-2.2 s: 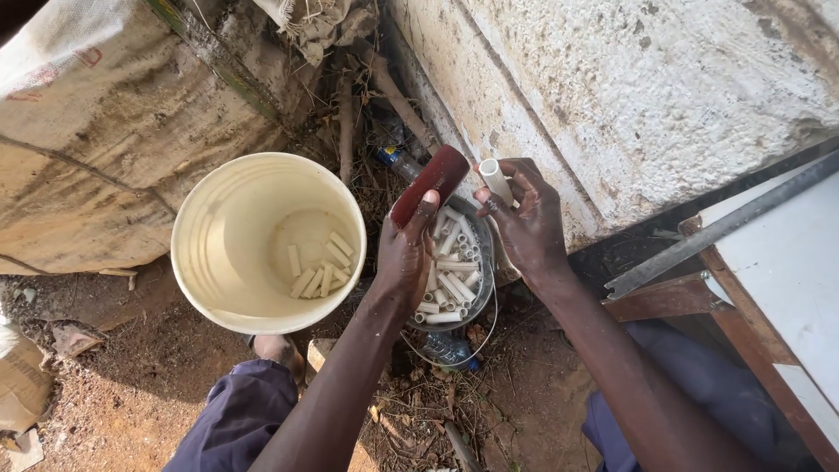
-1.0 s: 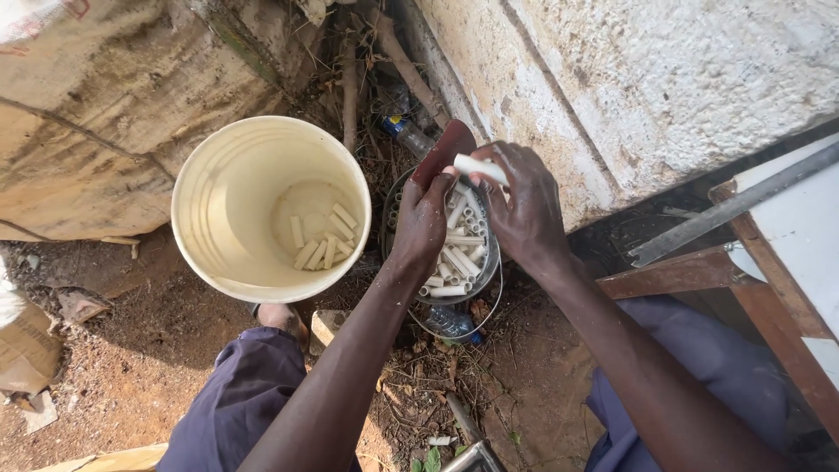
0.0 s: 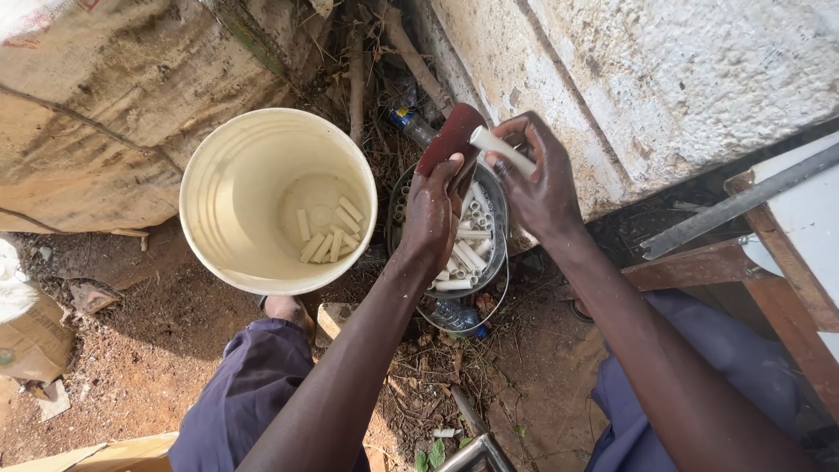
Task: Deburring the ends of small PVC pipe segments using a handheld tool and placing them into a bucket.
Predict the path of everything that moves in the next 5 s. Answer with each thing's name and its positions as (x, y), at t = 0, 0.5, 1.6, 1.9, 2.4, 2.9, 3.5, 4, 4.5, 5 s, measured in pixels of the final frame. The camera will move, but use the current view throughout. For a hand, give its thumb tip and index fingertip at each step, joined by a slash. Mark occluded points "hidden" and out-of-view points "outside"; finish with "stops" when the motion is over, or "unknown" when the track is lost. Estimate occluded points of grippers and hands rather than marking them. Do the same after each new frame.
dark red folded sandpaper: (450, 140) (442, 136) (449, 148) (436, 150) (442, 158) (449, 154) (451, 151) (444, 143) (441, 132) (437, 134)
left hand: (459, 170)/(454, 157) (443, 157)/(438, 146) (477, 151)/(468, 131) (445, 165)/(459, 131) (453, 160)/(450, 152) (448, 170)/(446, 161) (441, 156)/(448, 150) (435, 149)/(445, 133) (441, 141)/(439, 136) (424, 146)/(430, 136)
right hand: (485, 148)/(493, 131) (503, 143)/(497, 138) (497, 161)/(491, 147) (494, 148)/(485, 147) (500, 151)/(482, 142) (519, 134)/(506, 145) (480, 145)/(489, 147) (507, 136)/(512, 137) (481, 152)/(473, 150) (480, 139)/(485, 140)

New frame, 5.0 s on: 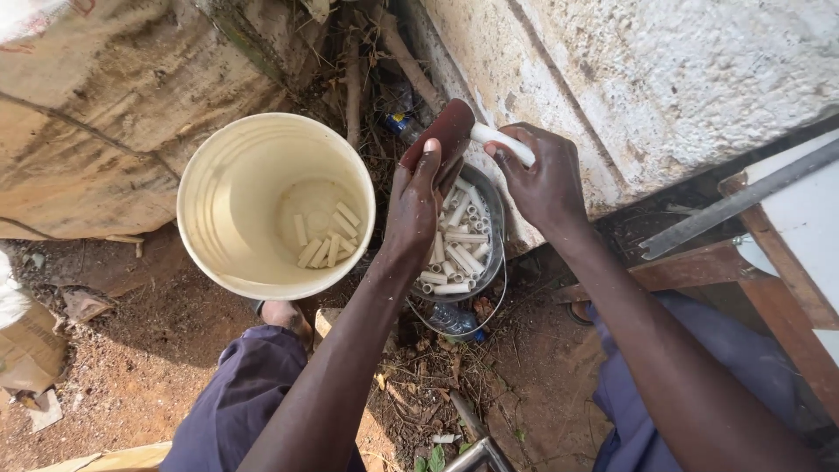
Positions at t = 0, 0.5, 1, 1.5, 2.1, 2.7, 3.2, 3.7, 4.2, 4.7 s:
short white PVC pipe segment: (503, 144) (479, 162) (479, 159) (474, 165) (484, 155) (498, 145) (510, 145) (504, 140) (520, 136) (493, 158)
left hand: (430, 149)/(435, 138) (432, 134)/(434, 125) (433, 141)/(440, 132) (438, 137)/(441, 132) (432, 149)/(445, 144) (432, 149)/(438, 144) (421, 141)/(426, 139) (438, 150)/(442, 141) (418, 140)/(422, 140) (463, 161)/(467, 116)
right hand: (484, 141)/(489, 143) (484, 145)/(471, 183) (460, 154)/(466, 166) (481, 156)/(467, 169) (476, 145)/(476, 160) (489, 151)/(500, 151) (506, 130)/(495, 145) (493, 142)/(500, 131) (510, 126)/(516, 120) (474, 165)/(472, 148)

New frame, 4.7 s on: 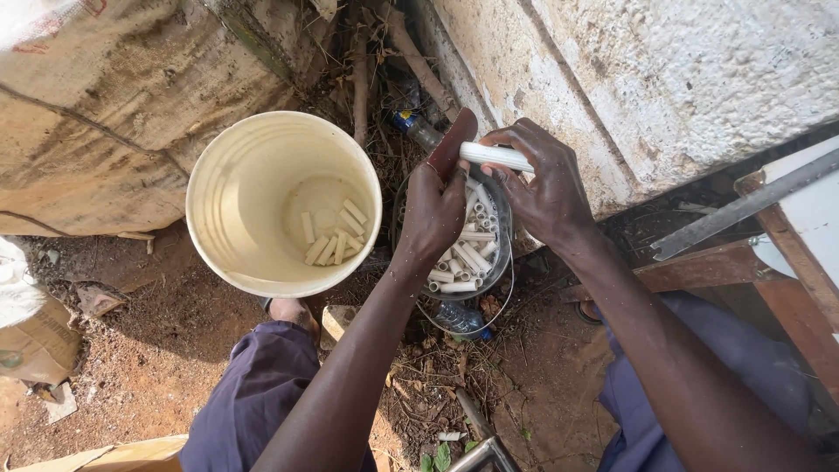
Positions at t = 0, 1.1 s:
left hand: (467, 160)/(472, 114) (449, 158)/(459, 141)
right hand: (479, 164)/(477, 147) (496, 170)/(500, 162)

